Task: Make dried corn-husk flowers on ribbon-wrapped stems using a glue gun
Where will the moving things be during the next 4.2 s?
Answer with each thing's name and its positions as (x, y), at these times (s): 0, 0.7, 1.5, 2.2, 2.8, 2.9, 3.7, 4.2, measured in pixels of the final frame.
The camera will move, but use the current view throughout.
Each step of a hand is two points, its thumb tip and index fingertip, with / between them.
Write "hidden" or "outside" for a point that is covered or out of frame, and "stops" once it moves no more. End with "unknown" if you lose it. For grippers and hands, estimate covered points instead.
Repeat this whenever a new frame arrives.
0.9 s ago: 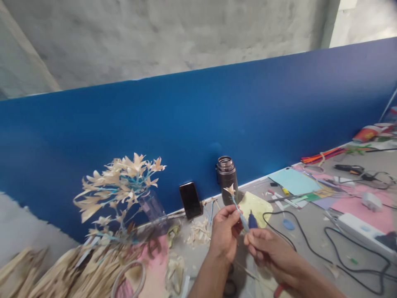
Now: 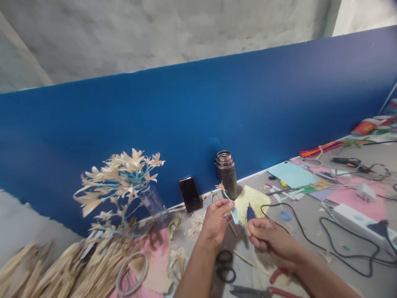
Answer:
corn-husk flower on blue ribbon-wrapped stem: (229, 201) (225, 204) (240, 203) (238, 206) (240, 203) (241, 204) (238, 205) (237, 205)
left hand: (235, 203)/(231, 204) (232, 204)/(227, 206) (247, 213)/(242, 209) (248, 215)/(245, 212) (251, 217)/(244, 216) (251, 218)/(246, 215) (245, 209)/(243, 221) (242, 210)/(243, 219)
right hand: (246, 224)/(253, 239) (253, 217)/(257, 226) (246, 218)/(250, 225) (246, 217)/(250, 227) (248, 215)/(253, 229) (249, 215)/(254, 229) (246, 217)/(251, 229) (245, 223)/(246, 224)

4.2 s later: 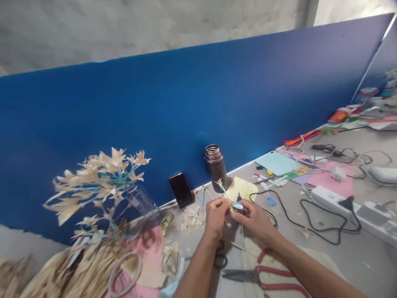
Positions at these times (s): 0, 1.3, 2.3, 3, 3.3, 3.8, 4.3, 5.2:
corn-husk flower on blue ribbon-wrapped stem: (226, 197) (216, 202) (212, 201) (213, 200) (213, 200) (209, 196) (215, 195) (224, 190)
dark blue glue gun: (240, 200) (244, 214) (241, 204) (242, 203) (243, 204) (246, 215) (243, 221) (243, 221)
left hand: (231, 201)/(231, 210) (224, 200)/(221, 205) (221, 198)/(219, 204) (223, 198)/(220, 204) (223, 198)/(220, 204) (216, 193)/(214, 201) (223, 193)/(222, 202) (235, 201)/(230, 198)
right hand: (233, 213)/(234, 213) (254, 221)/(250, 212) (246, 210)/(249, 218) (249, 209)/(249, 216) (248, 209)/(246, 214) (256, 220)/(249, 215) (237, 210)/(238, 212) (235, 207)/(242, 216)

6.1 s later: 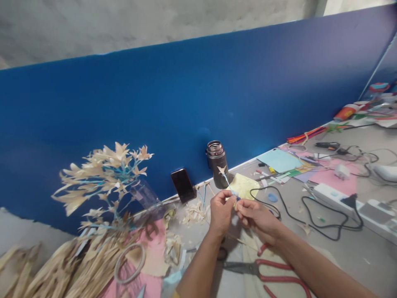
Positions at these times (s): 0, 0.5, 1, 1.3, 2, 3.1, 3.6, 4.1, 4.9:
corn-husk flower on blue ribbon-wrapped stem: (228, 185) (227, 186) (228, 186) (232, 186) (228, 186) (229, 186) (232, 188) (228, 193) (229, 203)
left hand: (236, 197)/(234, 197) (238, 200)/(235, 199) (238, 198)/(236, 201) (237, 196)/(237, 201) (238, 198)/(234, 199) (239, 199)/(235, 202) (236, 202)/(236, 203) (236, 208)/(233, 209) (236, 208)/(233, 213)
right hand: (237, 206)/(240, 213) (239, 206)/(242, 215) (237, 205)/(240, 213) (235, 204)/(241, 211) (237, 206)/(240, 212) (236, 207)/(239, 214) (235, 209)/(240, 216) (236, 216)/(240, 221) (236, 206)/(237, 210)

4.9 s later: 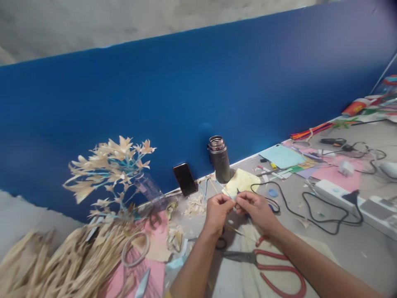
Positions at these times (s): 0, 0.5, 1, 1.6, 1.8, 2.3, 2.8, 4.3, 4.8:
corn-husk flower on blue ribbon-wrapped stem: (229, 196) (227, 196) (226, 198) (219, 195) (219, 192) (220, 189) stops
dark blue glue gun: (271, 208) (271, 208) (271, 208) (271, 208) (247, 207) (247, 205) (261, 187) hidden hidden
left hand: (236, 202)/(232, 206) (233, 197)/(232, 197) (234, 194)/(230, 200) (230, 194)/(226, 199) (230, 190)/(225, 196) stops
right hand: (235, 199)/(236, 203) (237, 199)/(240, 206) (238, 198)/(239, 205) (247, 196)/(244, 199) (262, 205)/(254, 204) (262, 214)/(253, 207) (263, 197)/(258, 192) unknown

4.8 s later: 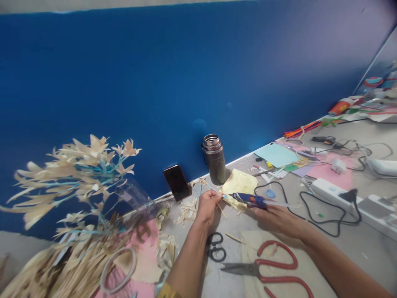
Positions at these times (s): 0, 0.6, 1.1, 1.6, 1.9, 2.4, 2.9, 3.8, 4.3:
corn-husk flower on blue ribbon-wrapped stem: (214, 193) (212, 188) (223, 191) (224, 191) (224, 193) (225, 197) (226, 190) (229, 201) (206, 214)
dark blue glue gun: hidden (251, 209) (247, 218) stops
left hand: (224, 192)/(219, 199) (223, 188)/(220, 193) (234, 192)/(229, 197) (234, 196)/(230, 203) (233, 196)/(229, 203) (231, 196)/(228, 204) (234, 190)/(234, 199) (195, 258)/(200, 257) (187, 244)/(191, 250)

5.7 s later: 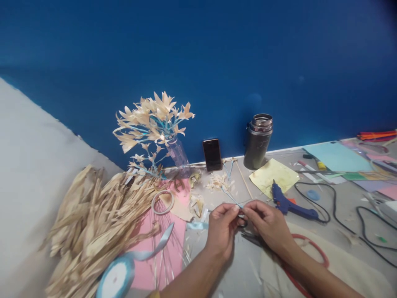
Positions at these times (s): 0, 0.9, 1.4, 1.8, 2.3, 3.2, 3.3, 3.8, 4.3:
corn-husk flower on blue ribbon-wrapped stem: (233, 199) (233, 200) (231, 199) (233, 200) (240, 205) (245, 215) (240, 213) (240, 200) (239, 203)
left hand: (240, 208)/(238, 211) (240, 209)/(239, 214) (241, 212)/(238, 214) (242, 214)/(239, 217) (244, 217)/(242, 224) (244, 221)/(249, 230) (244, 221)/(247, 230) (242, 216)/(242, 216) (248, 222)/(240, 223)
right hand: (244, 207)/(244, 215) (241, 209)/(245, 217) (237, 217)/(243, 226) (236, 222)/(243, 227) (242, 222)/(247, 228) (244, 220)/(243, 227) (242, 221)/(243, 228) (243, 223)/(254, 230) (244, 232)/(250, 236)

